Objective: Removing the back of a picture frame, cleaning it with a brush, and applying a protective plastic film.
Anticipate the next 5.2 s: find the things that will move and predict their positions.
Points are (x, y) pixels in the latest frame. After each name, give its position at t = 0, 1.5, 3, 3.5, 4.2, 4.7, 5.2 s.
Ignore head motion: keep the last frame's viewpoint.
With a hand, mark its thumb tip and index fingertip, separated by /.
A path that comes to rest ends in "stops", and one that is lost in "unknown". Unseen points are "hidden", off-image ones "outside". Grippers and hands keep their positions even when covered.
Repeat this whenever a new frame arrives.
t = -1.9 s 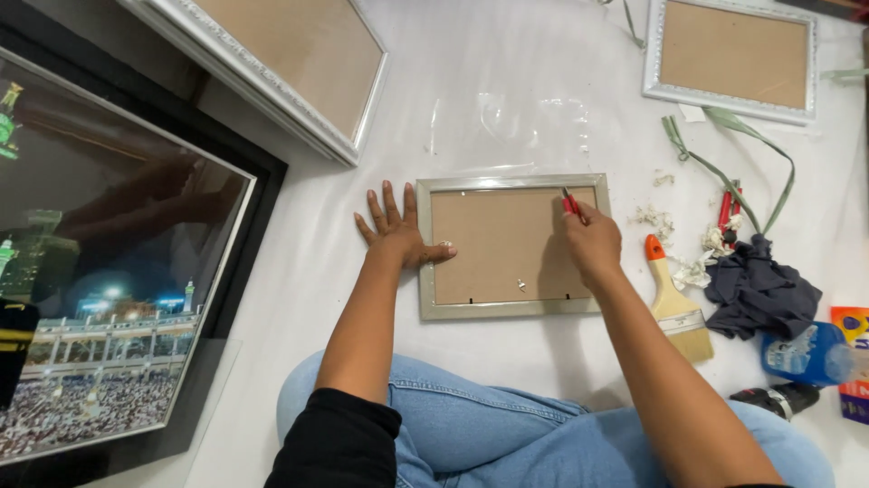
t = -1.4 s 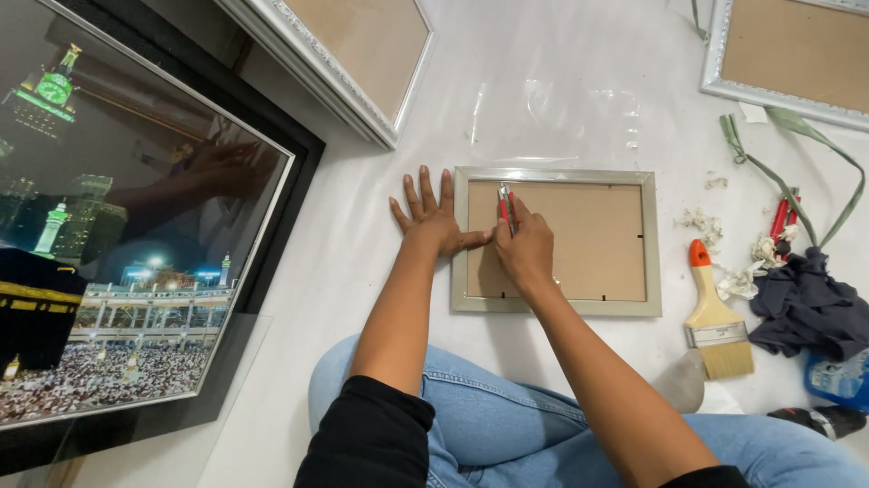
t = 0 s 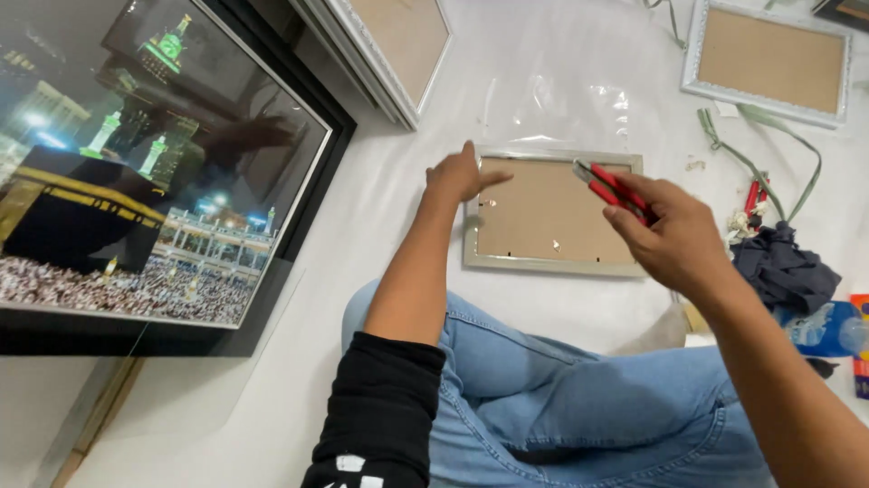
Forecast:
red utility knife: (611, 190) (497, 215) (522, 255) (518, 250) (593, 216) (623, 247) (602, 264)
left hand: (510, 177)/(470, 156) (477, 235)/(461, 221) (500, 283)/(503, 247) (498, 280)/(501, 247) (490, 256)/(496, 242) (502, 247)/(504, 240) (574, 299)/(575, 265)
right hand: (610, 213)/(615, 179) (510, 224)/(502, 213) (529, 255)/(533, 252) (528, 248)/(530, 246) (605, 223)/(606, 213) (629, 249)/(630, 246) (612, 268)/(608, 262)

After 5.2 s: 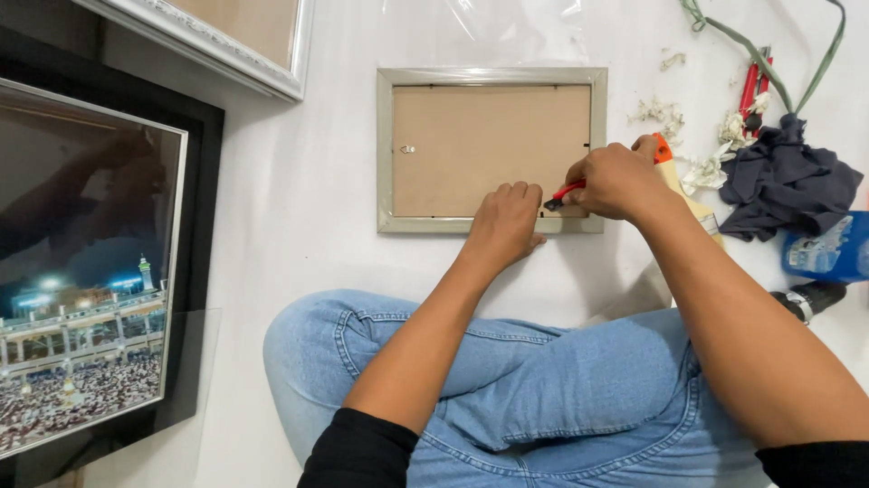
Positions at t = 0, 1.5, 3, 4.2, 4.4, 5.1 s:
red utility knife: (565, 194) (544, 160) (621, 127) (653, 104) (657, 94) (612, 120)
left hand: (540, 242)/(533, 205) (570, 255)/(550, 189) (565, 266)/(552, 179) (516, 183)/(482, 120) (402, 162)/(400, 151) (408, 145)/(400, 153)
right hand: (576, 198)/(571, 189) (576, 135)/(563, 145) (585, 131)/(622, 129) (637, 105)/(650, 83) (641, 120)/(657, 90) (607, 136)/(614, 160)

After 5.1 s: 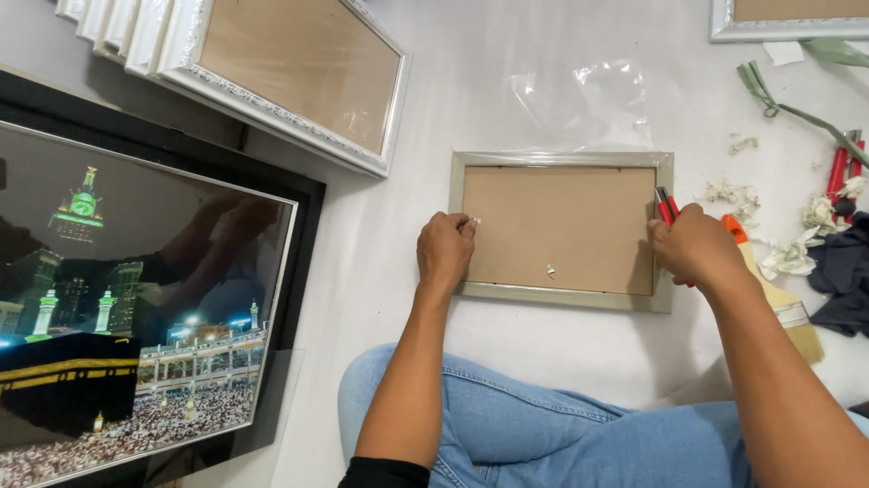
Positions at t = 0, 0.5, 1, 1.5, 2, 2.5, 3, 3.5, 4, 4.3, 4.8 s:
brown backing board: (559, 229) (559, 230) (563, 226) (563, 229) (565, 232) (563, 234) (566, 239) (569, 240) (567, 241) (571, 241) (572, 246)
red utility knife: (668, 210) (664, 212) (669, 214) (669, 215) (673, 215) (673, 225) (678, 235) stops
left hand: (473, 223)/(466, 228) (475, 223)/(465, 227) (477, 224)/(468, 222) (482, 231)/(468, 230) (484, 226)/(465, 224) (478, 218)/(467, 221) (475, 209)/(475, 228) (478, 209)/(485, 227) (484, 226)/(482, 209) (490, 224)/(489, 206) (496, 225)/(489, 214)
right hand: (662, 225)/(672, 247) (655, 223)/(672, 244) (654, 229)/(673, 235) (655, 228)/(674, 234) (655, 228)/(674, 236) (651, 231)/(670, 240) (663, 239)/(677, 248) (666, 240)/(680, 246) (663, 239)/(674, 250) (661, 243)/(666, 254) (654, 243)/(661, 250)

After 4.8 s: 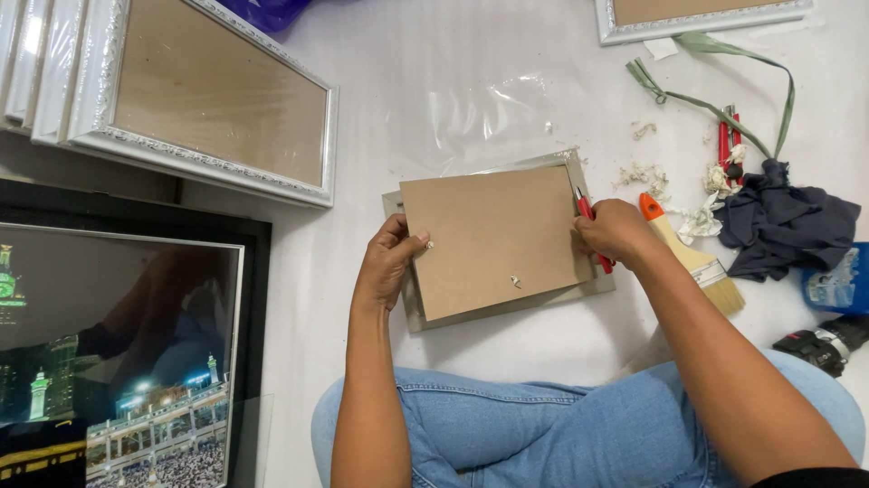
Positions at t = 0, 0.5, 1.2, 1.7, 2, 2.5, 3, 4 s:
silver-beige picture frame: (497, 241) (502, 239) (503, 233) (501, 235) (503, 229) (508, 226) stops
brown backing board: (496, 241) (492, 232) (690, 59) (667, 66) (668, 57) stops
red utility knife: (588, 217) (615, 190) (735, 141) (686, 141) (684, 134) stops
paintbrush with orange-tipped handle: (694, 259) (694, 259) (694, 259) (694, 259) (660, 269) (171, 416) (455, 276) (476, 285)
left hand: (427, 235)/(420, 226) (379, 218)/(382, 214) (409, 216)/(372, 206) (417, 240)/(395, 240) (415, 241)/(396, 245) (415, 213)/(408, 243) stops
right hand: (576, 225)/(586, 230) (576, 193)/(587, 184) (735, 118)/(731, 110) (699, 143)/(721, 115) (664, 234)/(701, 231) (507, 249)/(514, 228) (604, 220)/(608, 210) (571, 241)/(575, 235)

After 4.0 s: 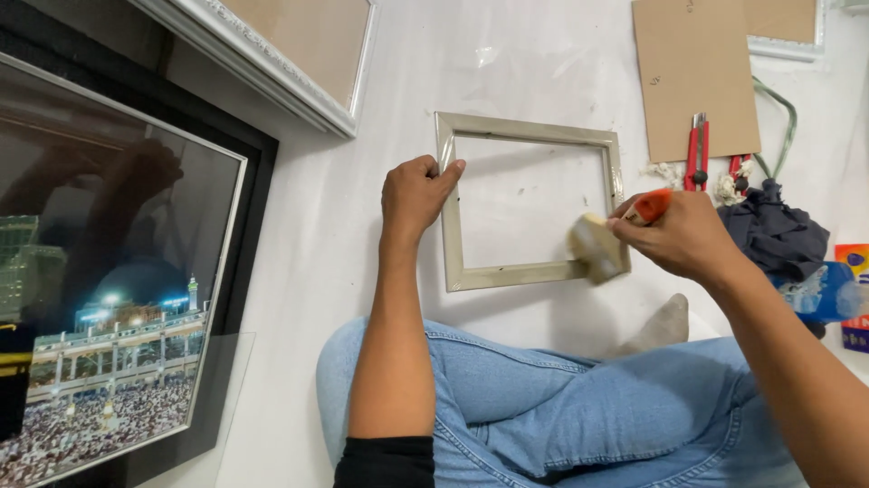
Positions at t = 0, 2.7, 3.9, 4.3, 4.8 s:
silver-beige picture frame: (531, 202) (544, 186) stops
paintbrush with orange-tipped handle: (615, 237) (730, 292) (713, 282) stops
clear glass pane: (133, 418) (60, 420) (198, 361) (494, 189) (522, 193)
crumpled white tissue: (719, 230) (719, 230) (711, 209) (783, 161) (590, 259)
left hand: (459, 164)/(434, 196) (120, 461)/outside (78, 356)/(216, 373) (464, 194)/(471, 151) (466, 190)/(500, 172)
right hand: (619, 224)/(618, 220) (639, 290)/(638, 277) (707, 218)/(712, 206) (744, 178)/(763, 157) (579, 254)/(573, 252)

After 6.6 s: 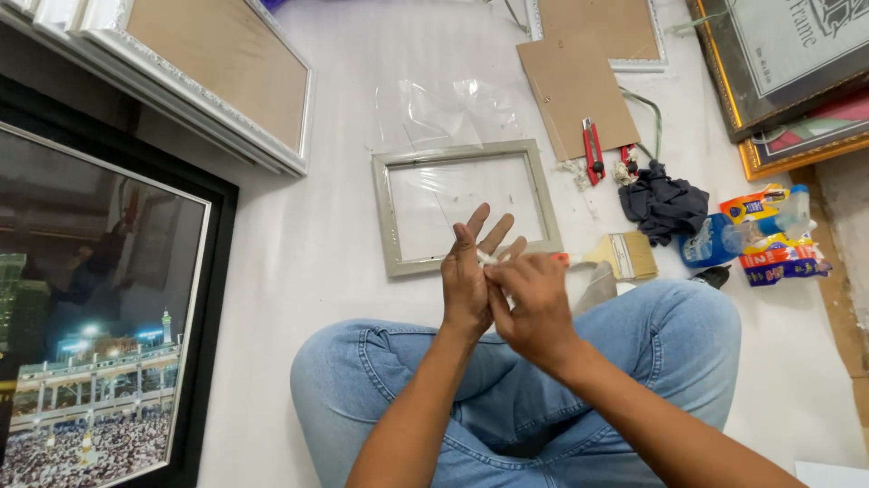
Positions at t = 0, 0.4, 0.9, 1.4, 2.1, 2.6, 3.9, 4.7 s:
clear glass pane: (513, 217) (516, 218) (520, 222) (540, 229) (543, 240) (533, 226) (494, 232) (487, 242)
crumpled white tissue: (487, 259) (488, 241) (554, 195) (595, 129) (504, 120) (562, 135) (645, 258) (551, 291)
left hand: (447, 224)/(481, 208) (458, 227)/(488, 210) (466, 227)/(501, 219) (473, 225)/(508, 220) (488, 227)/(513, 226) (489, 231)/(505, 221) (453, 233)/(483, 213) (481, 276)/(481, 210)
right hand: (496, 267)/(497, 267) (498, 247)/(501, 250) (535, 199)/(539, 211) (577, 150)/(585, 160) (509, 135)/(515, 140) (550, 158)/(554, 166) (656, 253)/(646, 257) (544, 313)/(552, 299)

